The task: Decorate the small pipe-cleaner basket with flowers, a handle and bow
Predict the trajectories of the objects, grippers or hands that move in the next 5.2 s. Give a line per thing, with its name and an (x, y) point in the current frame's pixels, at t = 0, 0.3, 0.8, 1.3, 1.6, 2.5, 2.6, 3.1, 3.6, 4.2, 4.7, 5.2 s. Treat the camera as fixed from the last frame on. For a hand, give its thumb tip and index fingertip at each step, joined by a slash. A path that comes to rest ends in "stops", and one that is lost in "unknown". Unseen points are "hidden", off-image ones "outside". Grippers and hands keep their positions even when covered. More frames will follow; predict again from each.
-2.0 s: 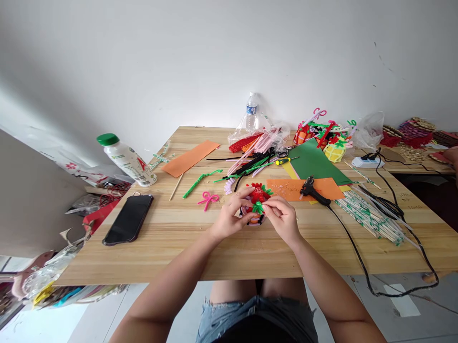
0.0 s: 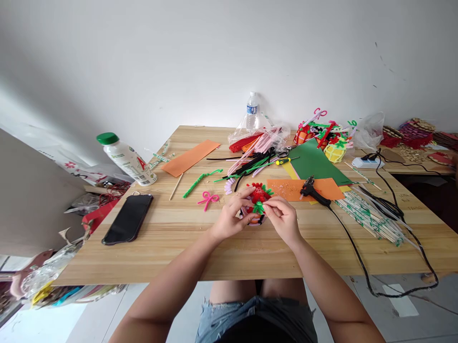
left hand: (256, 215)/(253, 208) (256, 215)/(254, 208) (256, 215)/(254, 207) (256, 215)/(251, 209) (256, 214)/(253, 211) (255, 214)/(257, 211) (255, 213)/(257, 211) (255, 213)/(256, 211) (255, 213)/(256, 212) (256, 216)/(257, 212) (253, 211)/(254, 201) (258, 221)/(243, 182)
right hand: (265, 206)/(262, 207) (265, 205)/(262, 206) (265, 205)/(262, 206) (265, 206)/(262, 206) (265, 206)/(262, 206) (264, 206)/(261, 206) (264, 206)/(261, 206) (264, 206)/(260, 206) (264, 206)/(261, 206) (267, 205)/(262, 206) (267, 206)/(262, 204) (274, 201)/(270, 197)

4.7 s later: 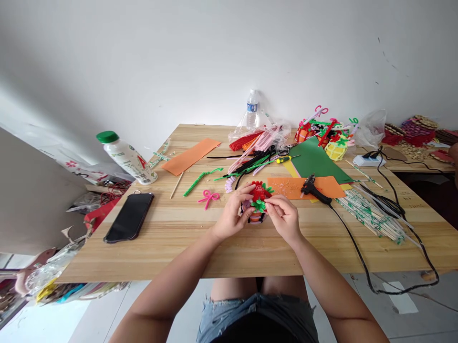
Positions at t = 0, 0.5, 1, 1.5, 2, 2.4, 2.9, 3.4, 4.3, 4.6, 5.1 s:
left hand: (253, 209)/(254, 199) (259, 219)/(243, 180) (242, 203)/(242, 182) (231, 185)/(244, 180) (234, 185)/(247, 182) (241, 194)/(241, 184) (251, 211)/(255, 210) (253, 210)/(257, 207) (253, 211)/(260, 209) (254, 209)/(258, 206) (223, 185)/(226, 180)
right hand: (268, 204)/(263, 203) (275, 199)/(271, 195) (267, 203)/(268, 202) (277, 194)/(271, 184) (269, 202)/(268, 192) (273, 207)/(273, 195) (263, 211)/(258, 212) stops

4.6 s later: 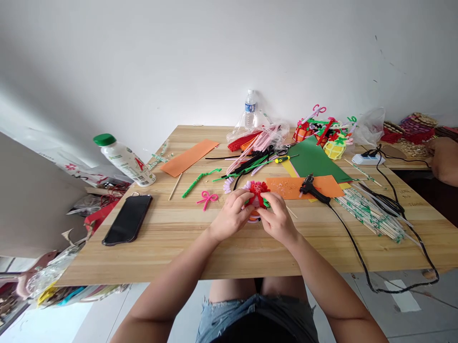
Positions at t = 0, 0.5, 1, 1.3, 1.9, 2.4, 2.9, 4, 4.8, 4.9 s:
small pipe-cleaner basket: (257, 200) (254, 200) (254, 200) (254, 200) (254, 200) (255, 196) (253, 193) stops
lilac pipe-cleaner flower: (227, 186) (227, 186) (228, 186) (227, 191) (231, 194) (235, 197) (230, 189) (262, 208) (260, 211) (259, 212)
left hand: (252, 210)/(256, 207) (221, 186)/(224, 181) (226, 194)/(227, 197) (223, 198)/(224, 194) (222, 188)/(223, 191) (236, 189)/(236, 194) (227, 181)/(230, 186) (256, 208)/(259, 217) stops
right hand: (263, 210)/(255, 213) (262, 209)/(254, 209) (282, 198)/(279, 196) (281, 196)/(277, 197) (261, 221)/(273, 174) (259, 209)/(261, 184) (259, 209)/(263, 184) (266, 210)/(261, 212) (259, 217)/(263, 219) (258, 218)/(263, 221)

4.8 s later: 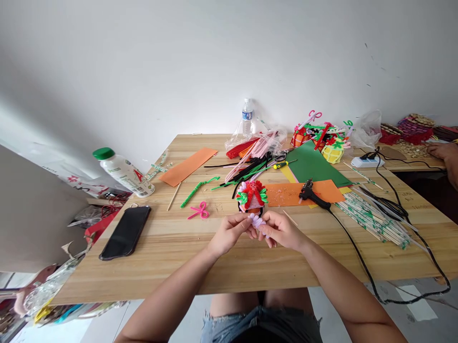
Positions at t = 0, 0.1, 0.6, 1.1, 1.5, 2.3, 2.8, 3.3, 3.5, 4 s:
lilac pipe-cleaner flower: (256, 221) (256, 222) (257, 227) (265, 222) (263, 230) (254, 226) stops
left hand: (254, 218)/(259, 229) (253, 217)/(258, 229) (261, 231)/(260, 239) (261, 224)/(259, 234) (262, 228)/(257, 239) (260, 229)/(257, 240) (261, 225)/(260, 238) (259, 224)/(256, 240) (258, 225)/(256, 238) (260, 227)/(256, 242)
right hand: (257, 226)/(261, 228) (256, 228)/(262, 230) (255, 233)/(261, 226) (260, 224)/(254, 219) (257, 242)/(248, 216) (258, 228)/(257, 230) (258, 224)/(254, 220) (261, 225)/(256, 226) (261, 223)/(258, 228) (258, 224)/(255, 221)

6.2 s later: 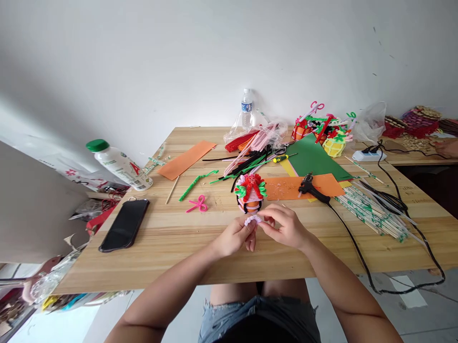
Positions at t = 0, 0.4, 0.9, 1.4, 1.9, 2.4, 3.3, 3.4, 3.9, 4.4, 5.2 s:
lilac pipe-cleaner flower: (253, 219) (252, 221) (252, 220) (256, 218) (254, 220) (250, 212) (257, 218) (258, 220) (260, 230) (255, 221) (256, 223)
left hand: (258, 220)/(255, 232) (256, 219)/(255, 231) (262, 222)/(258, 232) (262, 222)/(263, 219) (262, 220)/(257, 219) (253, 210)/(250, 216) (254, 216)/(258, 218) (255, 218)/(259, 220) (259, 226)/(258, 230) (257, 223)/(251, 224) (254, 221)/(252, 225)
right hand: (262, 222)/(257, 217) (261, 220)/(258, 225) (260, 218)/(254, 220) (262, 219)/(255, 217) (257, 217)/(254, 213) (254, 218)/(255, 216) (260, 213)/(258, 212) (260, 215)/(257, 217) (260, 222)/(253, 228) (262, 220)/(255, 218) (308, 195)/(310, 189)

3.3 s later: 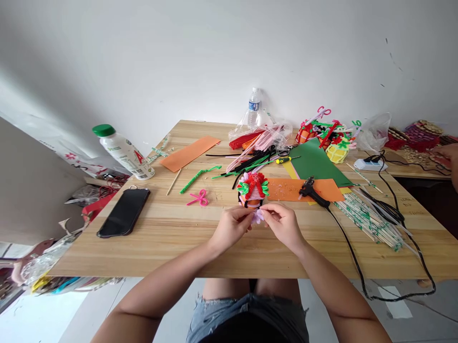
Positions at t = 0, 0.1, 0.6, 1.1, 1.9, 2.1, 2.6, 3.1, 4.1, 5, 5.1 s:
lilac pipe-cleaner flower: (258, 216) (258, 218) (259, 228) (256, 219) (256, 221) (259, 224) (290, 222) (289, 219) (246, 205) stops
black hot glue gun: (311, 192) (311, 192) (311, 192) (311, 192) (306, 189) (308, 187) (314, 185) (384, 181) (286, 204) stops
left hand: (254, 214)/(258, 217) (255, 216)/(259, 219) (258, 224)/(257, 228) (257, 221)/(251, 222) (254, 219)/(252, 223) (256, 222)/(254, 226) (292, 221)/(289, 220) (285, 219)/(288, 219) (243, 205)/(243, 206) stops
right hand: (261, 211)/(259, 210) (261, 213)/(257, 215) (260, 220)/(252, 225) (262, 219)/(256, 216) (307, 199)/(310, 193) (310, 193)/(309, 194) (314, 189)/(313, 191) (370, 183)/(354, 179) (279, 211)/(281, 220) (277, 210)/(279, 217) (276, 211)/(278, 216)

